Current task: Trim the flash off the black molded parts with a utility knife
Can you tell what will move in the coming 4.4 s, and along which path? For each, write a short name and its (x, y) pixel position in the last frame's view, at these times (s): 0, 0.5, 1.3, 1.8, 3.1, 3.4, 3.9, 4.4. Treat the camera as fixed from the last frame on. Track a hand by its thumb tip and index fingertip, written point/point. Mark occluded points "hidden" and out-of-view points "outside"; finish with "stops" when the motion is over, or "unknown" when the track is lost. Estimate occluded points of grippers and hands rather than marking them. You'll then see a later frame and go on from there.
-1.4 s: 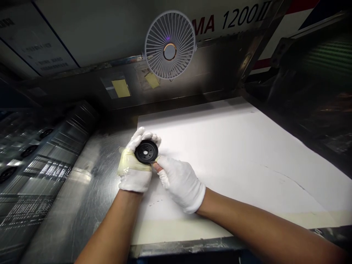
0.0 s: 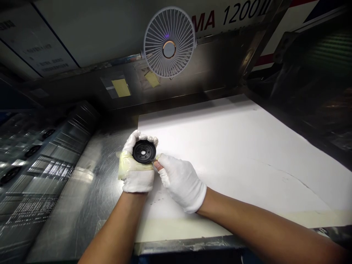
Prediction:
black round molded part: (144, 152) (146, 152) (146, 153) (142, 153) (164, 187) (156, 167) (152, 163) (150, 155)
utility knife: (155, 161) (158, 160) (161, 155) (155, 164) (182, 179) (172, 155) (175, 167) (191, 133)
left hand: (136, 135)/(138, 136) (140, 140)/(143, 129) (140, 139)/(144, 132) (133, 136)/(140, 135) (167, 177)/(173, 146) (153, 160)/(155, 135) (146, 156)/(147, 134) (145, 147)/(143, 130)
right hand: (158, 162)/(160, 167) (159, 163)/(160, 166) (163, 159)/(163, 162) (159, 165)/(158, 171) (184, 176)/(182, 179) (173, 155)/(176, 158) (167, 176)/(167, 177) (199, 138)/(185, 127)

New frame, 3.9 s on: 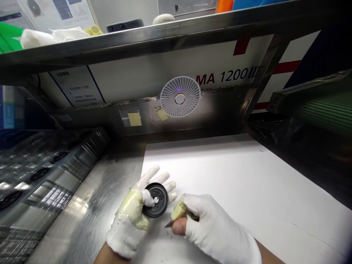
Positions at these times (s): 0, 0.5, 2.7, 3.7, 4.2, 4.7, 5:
black round molded part: (155, 200) (155, 189) (103, 184) stops
black round molded part: hidden hidden (170, 189) (153, 190) stops
utility knife: (184, 216) (201, 174) (178, 175) (172, 190) (165, 197) (168, 192) (162, 198)
left hand: (154, 197)/(155, 169) (154, 186)/(154, 166) (169, 167)/(172, 166) (152, 169)/(156, 169) (152, 171)/(154, 171) (150, 173)/(153, 169) (148, 173)/(149, 165)
right hand: (175, 227)/(175, 228) (210, 182)/(195, 166) (177, 178)/(173, 179) (176, 191)/(179, 201) (169, 199)/(168, 207) (171, 196)/(170, 204) (166, 202)/(165, 210)

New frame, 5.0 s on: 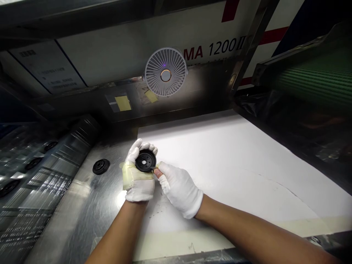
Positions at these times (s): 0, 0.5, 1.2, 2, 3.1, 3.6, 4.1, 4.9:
utility knife: (155, 168) (160, 162) (159, 164) (159, 163) (156, 169) (159, 166) (161, 166) (158, 168)
left hand: (139, 149)/(139, 142) (143, 146)/(143, 145) (142, 148)/(140, 143) (140, 146)/(142, 146) (141, 146)/(142, 146) (144, 146)/(146, 146) (145, 149)/(149, 144) (141, 145)/(145, 147)
right hand: (158, 170)/(158, 177) (163, 164)/(161, 168) (161, 168)/(161, 173) (163, 166)/(163, 172) (158, 172)/(158, 176) (162, 169)/(161, 172) (163, 169)/(162, 173) (160, 171)/(161, 175)

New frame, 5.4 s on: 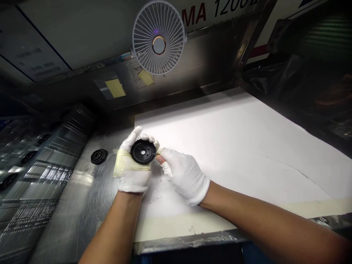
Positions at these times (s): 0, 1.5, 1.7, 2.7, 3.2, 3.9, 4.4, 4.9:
black round molded part: (143, 152) (144, 148) (146, 150) (134, 153) (137, 152) (139, 152) (146, 148) (143, 154)
utility knife: (157, 154) (156, 158) (161, 151) (153, 165) (157, 156) (170, 142) (176, 145) (216, 141)
left hand: (137, 135)/(138, 130) (138, 135)/(144, 128) (135, 133)/(144, 131) (125, 138)/(125, 133) (128, 140)/(130, 134) (130, 139)/(130, 133) (133, 152)/(136, 127) (133, 141)/(136, 127)
right hand: (159, 158)/(160, 162) (159, 159)/(157, 165) (164, 151)/(162, 161) (154, 167)/(160, 180) (158, 154)/(164, 171) (170, 149)/(165, 144) (175, 134)/(169, 124) (185, 128)/(174, 128)

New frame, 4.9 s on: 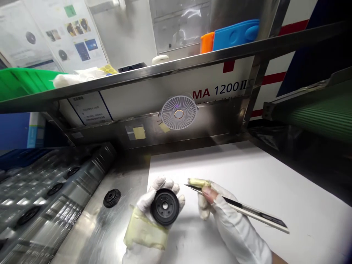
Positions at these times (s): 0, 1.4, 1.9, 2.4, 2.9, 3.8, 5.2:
black round molded part: (165, 207) hidden (168, 210) (179, 228) (174, 222) (167, 213) (168, 218)
utility knife: (237, 206) (198, 220) (202, 216) (221, 197) (201, 216) (216, 212) (213, 216)
right hand: (205, 186)/(193, 182) (184, 223)/(172, 237) (188, 219)/(181, 230) (199, 202)/(198, 200) (186, 214)/(179, 219) (187, 208)/(186, 212) (183, 213)/(184, 215)

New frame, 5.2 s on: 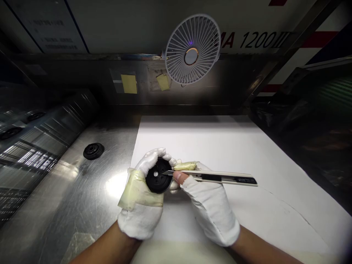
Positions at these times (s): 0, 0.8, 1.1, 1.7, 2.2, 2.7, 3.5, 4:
black round molded part: (159, 175) (159, 174) (159, 175) (160, 175) (161, 172) (174, 175) stops
utility knife: (211, 177) (211, 176) (211, 176) (212, 176) (212, 173) (228, 166) (236, 179) (238, 181)
left hand: (168, 163)/(167, 154) (156, 154)/(162, 150) (155, 154)/(163, 152) (157, 154)/(165, 154) (158, 152)/(165, 148) (184, 172)/(184, 163) (179, 174)/(180, 163) (181, 176)/(179, 162)
right hand: (176, 171)/(177, 173) (178, 169)/(178, 170) (177, 170)/(178, 170) (177, 172)/(177, 172) (181, 166)/(181, 168) (202, 161)/(201, 166) (200, 168)/(203, 174) (206, 175)/(205, 175)

